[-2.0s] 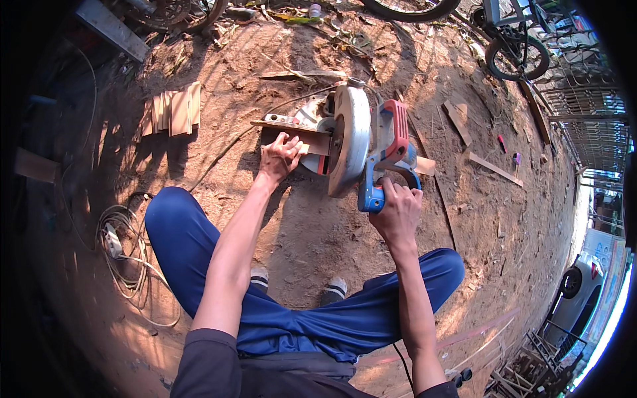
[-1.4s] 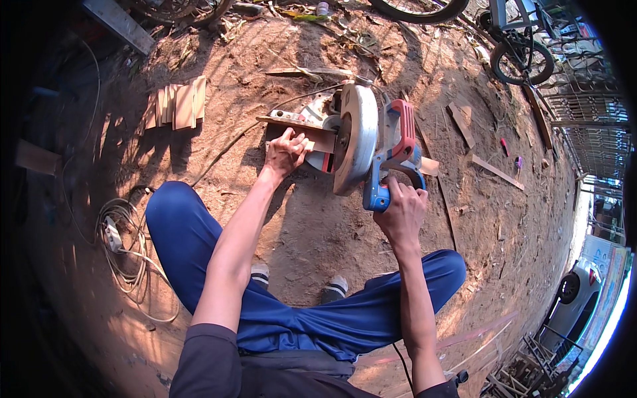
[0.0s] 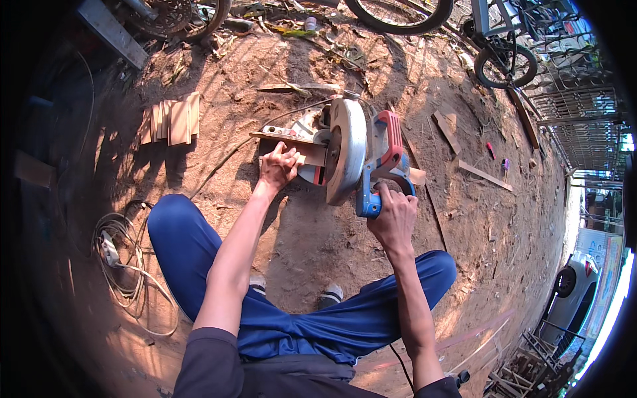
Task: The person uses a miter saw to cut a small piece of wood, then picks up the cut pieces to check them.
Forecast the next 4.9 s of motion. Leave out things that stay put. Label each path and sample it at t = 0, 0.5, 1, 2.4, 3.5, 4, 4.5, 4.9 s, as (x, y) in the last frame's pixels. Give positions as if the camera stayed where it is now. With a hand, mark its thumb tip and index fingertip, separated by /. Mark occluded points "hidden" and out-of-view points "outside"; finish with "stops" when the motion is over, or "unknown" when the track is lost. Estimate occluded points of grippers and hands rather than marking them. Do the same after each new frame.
miter saw with blue handle: (362, 152) (361, 153) (361, 155) (359, 157) (357, 161) stops
right hand: (378, 210)/(379, 192) (377, 209)/(378, 191) (376, 212)/(378, 196) (372, 213)/(377, 192) (365, 207)/(371, 205) stops

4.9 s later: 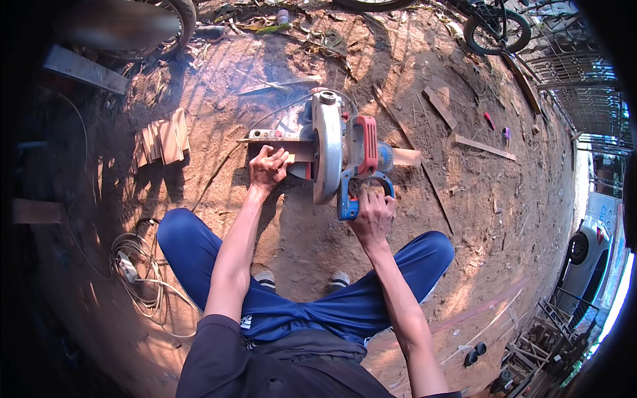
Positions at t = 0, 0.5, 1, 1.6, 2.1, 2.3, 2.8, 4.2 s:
miter saw with blue handle: (341, 152) (342, 151) (343, 151) (344, 151) (345, 149) (346, 146) (346, 146) (348, 131)
long wooden plank: (403, 156) (400, 156) (399, 157) (397, 157) (354, 181) stops
right hand: (356, 201)/(360, 197) (354, 203)/(361, 198) (355, 203)/(361, 199) (356, 203)/(360, 200) (354, 199)/(360, 195) (354, 200)/(360, 196) (350, 204)/(357, 191) (364, 174)/(383, 142)

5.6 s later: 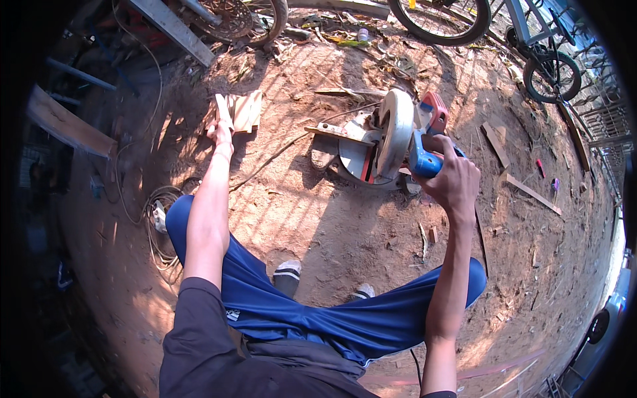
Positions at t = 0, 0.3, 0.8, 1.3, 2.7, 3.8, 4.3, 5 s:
short wood piece: (223, 112) (226, 109) (239, 112) stops
long wooden plank: (407, 172) (407, 172) (407, 172) (432, 174) (409, 179) (387, 160) (381, 159) (378, 157)
left hand: (225, 114)/(221, 119) (223, 101)/(198, 113) (265, 145)/(253, 129) (303, 130)/(286, 110) (307, 133)/(293, 109) (337, 152)/(328, 122) (336, 153)/(333, 123) (341, 154)/(338, 123)
right hand: (419, 170)/(437, 141) (419, 170)/(438, 140) (414, 172)/(438, 143) (466, 177)/(474, 164) (452, 199)/(451, 180) (428, 184)/(434, 170) (428, 183)/(435, 169) (429, 186)/(433, 165)

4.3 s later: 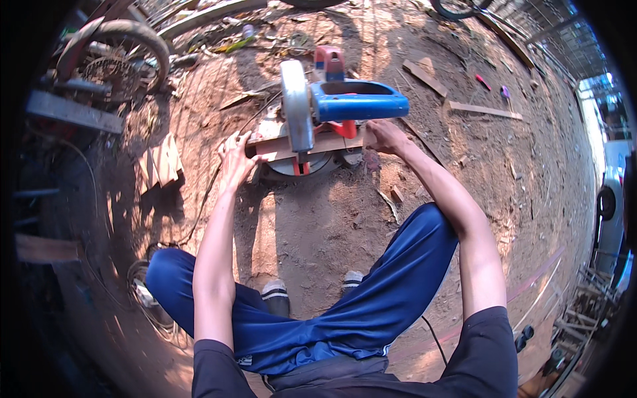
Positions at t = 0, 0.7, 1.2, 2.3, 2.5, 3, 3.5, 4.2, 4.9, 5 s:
miter saw with blue handle: (315, 106) (315, 106) (315, 106) (315, 106) (315, 106) (315, 106) (315, 105) (329, 126) (328, 135) (328, 135)
long wooden plank: (311, 144) (307, 143) (308, 144) (304, 145) (304, 144) (306, 147) (302, 146) (296, 148) stops
left hand: (264, 160)/(248, 131) (269, 158)/(253, 129) (268, 157)/(254, 129) (263, 153)/(267, 139) (273, 164)/(277, 153) (277, 171)/(282, 152) (277, 162)/(280, 153) stops
right hand: (370, 146)/(371, 129) (371, 148)/(366, 126) (372, 144)/(365, 125) (373, 139)/(361, 123) (373, 141)/(361, 124) (375, 139)/(365, 119) (352, 141)/(355, 86) (368, 168)/(358, 153) (362, 179)/(354, 168) (362, 183)/(355, 166)

